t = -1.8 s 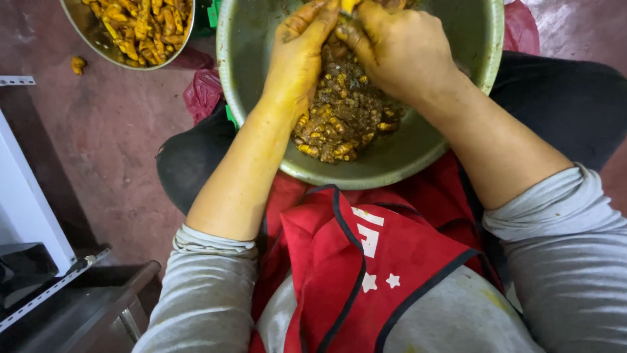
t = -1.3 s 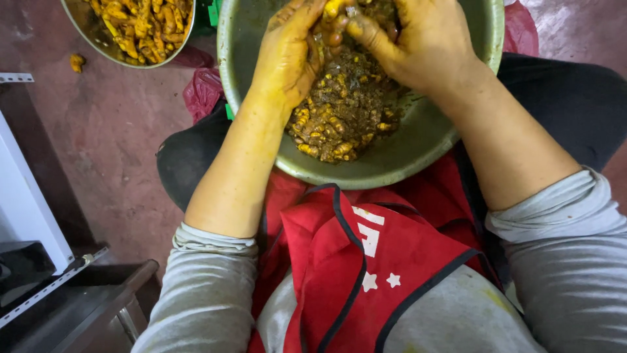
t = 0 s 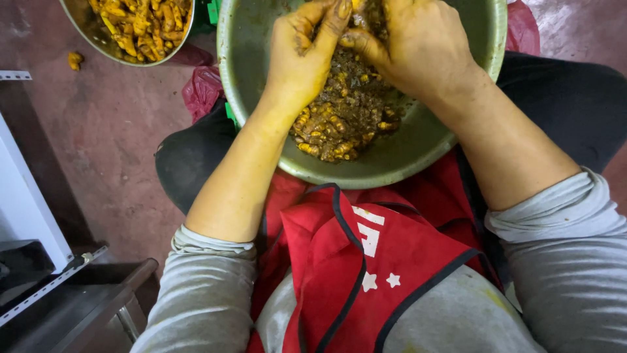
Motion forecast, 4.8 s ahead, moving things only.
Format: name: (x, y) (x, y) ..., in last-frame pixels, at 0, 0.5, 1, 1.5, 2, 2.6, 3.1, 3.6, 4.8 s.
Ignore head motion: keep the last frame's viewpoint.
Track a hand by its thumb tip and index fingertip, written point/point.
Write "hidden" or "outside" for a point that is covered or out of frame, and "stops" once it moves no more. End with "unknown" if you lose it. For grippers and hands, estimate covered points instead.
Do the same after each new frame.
small knife with a brown handle: hidden hidden (372, 13) (368, 12) (364, 14) (357, 21) (364, 11) (371, 8) hidden
left hand: (346, 7)/(359, 13) (342, 6)/(353, 20) (338, 5)/(348, 25) (333, 2)/(339, 28) (330, 0)/(342, 22) outside/(339, 14) (333, 3)/(347, 5) (336, 4)/(349, 15) (337, 4)/(340, 15)
right hand: (350, 37)/(385, 5) (350, 39)/(380, 9) (350, 36)/(383, 15) (352, 44)/(380, 24) (348, 46)/(380, 20) (347, 38)/(374, 24) (344, 38)/(381, 19) stops

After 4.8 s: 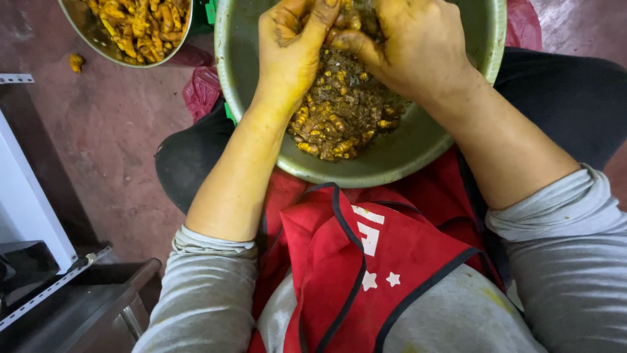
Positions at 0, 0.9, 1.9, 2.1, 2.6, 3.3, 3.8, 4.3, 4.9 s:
small knife with a brown handle: hidden (363, 12) (365, 5) (363, 10) (364, 23) (360, 28) (361, 41) (359, 34) (359, 35)
left hand: outside/(338, 11) outside/(337, 9) (338, 1)/(348, 1) (339, 3)/outside (343, 3)/outside (343, 6)/(351, 2) (350, 16)/(354, 2) (340, 13)/(346, 4) (333, 8)/outside
right hand: (341, 39)/(381, 15) (339, 40)/(375, 18) (347, 32)/(380, 14) (347, 32)/(384, 19) (345, 39)/(380, 29) (340, 50)/(373, 26) (350, 55)/(380, 43) (342, 50)/(374, 35) (344, 49)/(380, 36)

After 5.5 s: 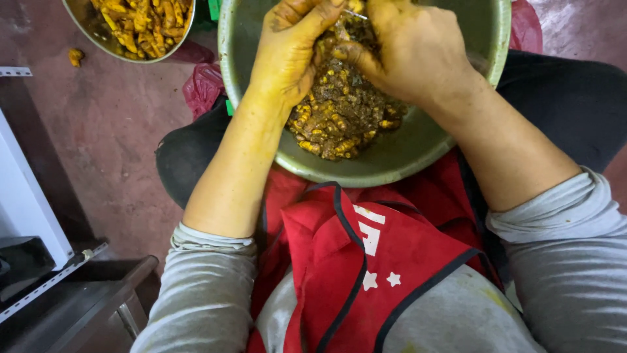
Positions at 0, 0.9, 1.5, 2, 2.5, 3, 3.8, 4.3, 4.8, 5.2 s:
small knife with a brown handle: (361, 16) hidden hidden hidden hidden (373, 31) (380, 19) (375, 25) (370, 30) (366, 34)
knobby turmeric root: (354, 7) (358, 17) (360, 19) (359, 22) (355, 19) (355, 19) (361, 13) (354, 21) (335, 33) (332, 39)
left hand: (341, 5)/outside (346, 17)/outside (351, 10)/(359, 15) (349, 9)/(360, 24) (345, 11)/(355, 14) (344, 7)/(335, 31) (343, 5)/(351, 14) (344, 5)/(339, 33) (334, 1)/(330, 28) (339, 3)/(320, 35)
right hand: (342, 48)/(376, 20) (346, 38)/(376, 8) (347, 40)/(377, 25) (348, 46)/(371, 19) (346, 45)/(375, 21) (351, 40)/(382, 33) (351, 31)/(380, 20) (350, 34)/(386, 22) (343, 54)/(355, 25) (345, 52)/(382, 39)

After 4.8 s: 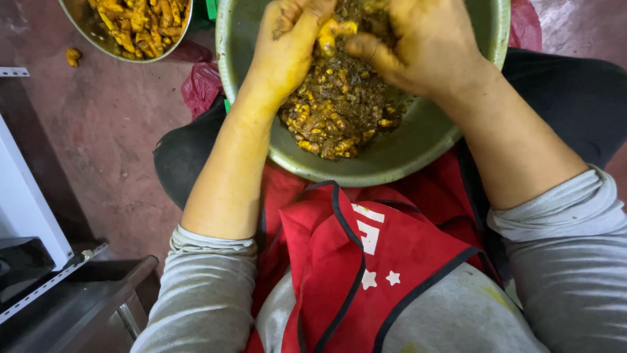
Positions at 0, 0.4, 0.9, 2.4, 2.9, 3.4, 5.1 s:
small knife with a brown handle: (369, 28) (365, 32) (376, 12) (364, 18) hidden hidden hidden
knobby turmeric root: (334, 31) (331, 37) (340, 20) (341, 20) hidden hidden hidden
left hand: outside/(329, 26) (338, 1)/(319, 33) outside/(337, 17) outside/(325, 12) outside/(283, 2) (325, 17)/(320, 24) (302, 64)/(271, 68)
right hand: (342, 53)/(354, 23) (344, 50)/(381, 37) (353, 33)/(368, 13) (341, 54)/(376, 25) (344, 46)/(383, 33) (361, 22)/(394, 17) (397, 69)/(346, 45)

